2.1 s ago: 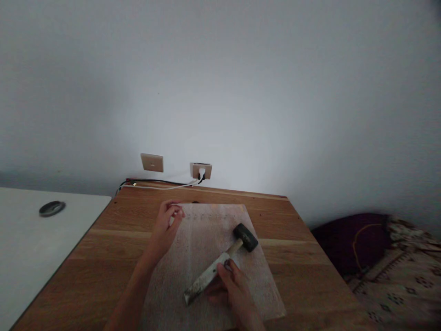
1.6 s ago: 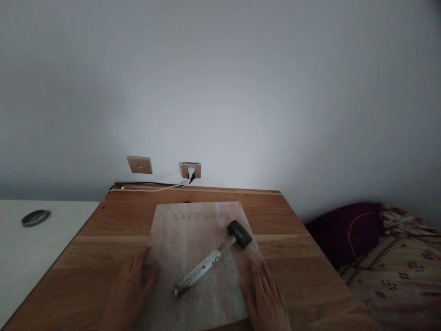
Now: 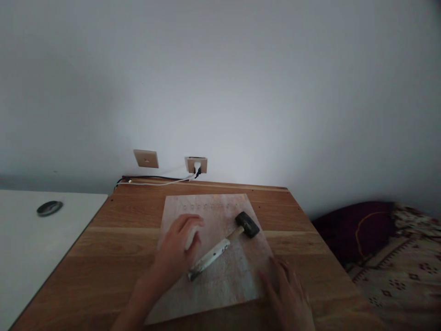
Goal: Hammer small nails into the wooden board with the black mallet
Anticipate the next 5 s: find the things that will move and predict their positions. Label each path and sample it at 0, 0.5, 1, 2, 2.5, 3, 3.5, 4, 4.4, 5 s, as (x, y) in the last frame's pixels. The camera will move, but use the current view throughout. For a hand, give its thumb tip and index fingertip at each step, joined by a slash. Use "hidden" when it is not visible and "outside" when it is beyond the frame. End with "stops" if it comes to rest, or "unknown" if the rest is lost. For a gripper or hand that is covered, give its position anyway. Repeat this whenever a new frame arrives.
bunch of small nails: hidden hidden hidden hidden hidden hidden (184, 190) (190, 224) (194, 220) (172, 234)
left hand: (197, 234)/(203, 229) (179, 207)/(184, 210) (182, 193)/(182, 197) (190, 190)/(189, 198) (197, 208)/(197, 211) (195, 210)/(194, 209) (190, 186)/(189, 192) (185, 214)/(190, 211) (197, 215)/(195, 212) (173, 226)/(170, 220)
right hand: (270, 278)/(261, 267) (230, 199)/(232, 197) (242, 182)/(237, 193) (221, 198)/(225, 205) (236, 185)/(230, 194) (206, 205)/(208, 203) (212, 195)/(214, 207) (196, 199)/(197, 203) (204, 207)/(200, 205) (184, 209)/(181, 210)

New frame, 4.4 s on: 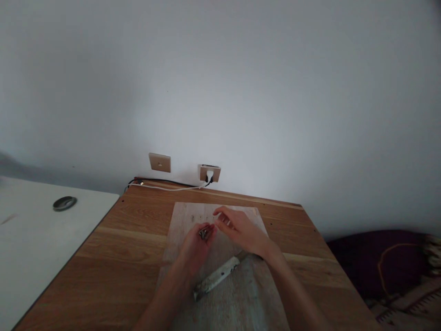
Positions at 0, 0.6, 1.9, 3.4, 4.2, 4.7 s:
pale wooden board: (216, 260) (216, 260) (216, 260) (164, 244) (223, 259) (223, 259)
black mallet with white handle: (234, 263) (234, 263) (234, 263) (234, 263) (239, 271) (288, 292)
bunch of small nails: (204, 233) (181, 244) (222, 241) stops
left hand: (207, 226)/(206, 224) (182, 236)/(180, 229) (219, 230)/(221, 225) (103, 271)/(110, 252) (199, 250)/(206, 246) (216, 242)/(223, 241)
right hand: (217, 221)/(212, 218) (194, 218)/(191, 219) (259, 254)/(255, 250) (215, 270)/(214, 250) (235, 264)/(231, 267) (289, 285)/(276, 269)

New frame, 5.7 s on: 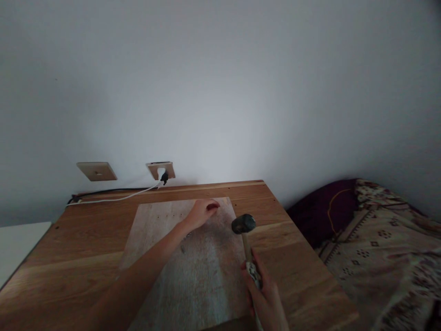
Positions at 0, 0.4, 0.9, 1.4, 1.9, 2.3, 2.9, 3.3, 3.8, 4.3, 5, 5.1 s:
black mallet with white handle: (252, 268) (251, 269) (247, 261) (235, 242) (234, 250) (241, 257) (239, 264) (240, 264) (240, 263) (240, 264) (224, 244) (223, 244)
left hand: (216, 210)/(220, 209) (216, 212)/(221, 213) (215, 212)/(220, 210) (215, 213)/(219, 203) (187, 239)/(188, 236) (187, 236)/(191, 234) (189, 238)/(193, 237) (200, 221)/(206, 217) (206, 211)/(210, 209) (205, 212)/(208, 211) (202, 214)/(208, 201) (194, 215)/(200, 204)
right hand: (243, 268)/(249, 252) (242, 268)/(248, 253) (241, 259)/(242, 240) (230, 239)/(230, 222) (227, 246)/(228, 229) (233, 253)/(238, 237) (233, 261)/(236, 243) (233, 262)/(236, 244) (233, 261)/(235, 244) (234, 262)/(236, 244) (219, 242)/(220, 224) (218, 241)/(219, 223)

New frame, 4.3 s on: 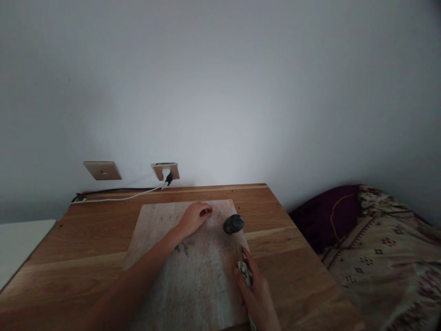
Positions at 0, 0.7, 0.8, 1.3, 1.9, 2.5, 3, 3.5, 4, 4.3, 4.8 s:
black mallet with white handle: (244, 268) (229, 247) (228, 247) (232, 258) (238, 271) (227, 254) (216, 247) (224, 254) (227, 259) (223, 256) (208, 247)
left hand: (209, 214)/(211, 214) (205, 216)/(211, 203) (197, 216)/(204, 206) (175, 237)/(179, 239) (198, 215)/(204, 216) (201, 216)/(204, 209) (191, 220)/(198, 207) (185, 253)/(189, 256) (191, 216)/(195, 216) (192, 217)/(195, 217) (180, 250)/(185, 247)
right hand: (238, 266)/(240, 248) (223, 245)/(224, 226) (222, 244)/(223, 225) (226, 256)/(227, 238) (232, 270)/(234, 250) (221, 251)/(223, 233) (211, 246)/(210, 228) (215, 251)/(220, 234) (218, 256)/(223, 241) (216, 254)/(220, 237) (204, 246)/(203, 227)

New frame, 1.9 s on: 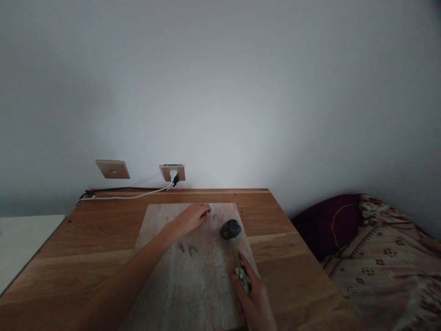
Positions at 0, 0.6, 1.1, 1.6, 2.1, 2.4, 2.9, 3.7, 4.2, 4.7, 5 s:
black mallet with white handle: (241, 274) (232, 256) (220, 249) (228, 256) (231, 261) (227, 258) (213, 249) (224, 255) (208, 247) (210, 248) (218, 249)
left hand: (202, 217)/(208, 218) (205, 218)/(208, 211) (195, 222)/(203, 209) (189, 253)/(193, 256) (195, 218)/(200, 218) (196, 218)/(199, 218) (185, 250)/(190, 247) (186, 216)/(190, 215) (187, 219)/(192, 206) (191, 262)/(194, 264) (183, 228)/(190, 226)
right hand: (236, 272)/(238, 253) (225, 253)/(227, 235) (216, 247)/(214, 229) (220, 253)/(224, 236) (222, 257)/(227, 243) (220, 256)/(224, 240) (209, 247)/(207, 229) (217, 253)/(220, 237) (202, 246)/(204, 229) (201, 247)/(204, 229) (211, 247)/(214, 232)

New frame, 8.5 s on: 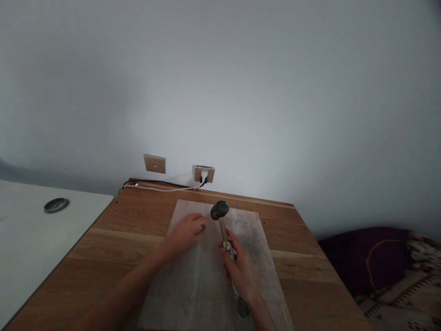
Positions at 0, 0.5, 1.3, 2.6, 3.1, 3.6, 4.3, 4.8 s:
pale wooden board: (217, 262) (217, 262) (217, 262) (278, 262) (219, 249) (214, 248) (209, 249) (209, 249)
black mallet with white handle: (229, 248) (220, 248) (231, 275) (294, 270) (294, 270) (221, 256) (233, 254) (233, 254)
left hand: (201, 228)/(208, 227) (192, 215)/(196, 215) (178, 230)/(181, 220) (259, 309)/(266, 286) (159, 277)/(180, 263) (160, 271)/(171, 259) (192, 206)/(196, 201) (190, 207)/(196, 207)
right hand: (223, 246)/(224, 229) (212, 246)/(212, 230) (228, 273)/(227, 270) (346, 297)/(335, 278) (275, 288)/(281, 268) (215, 261)/(211, 256) (238, 201)/(238, 197) (239, 209)/(237, 202)

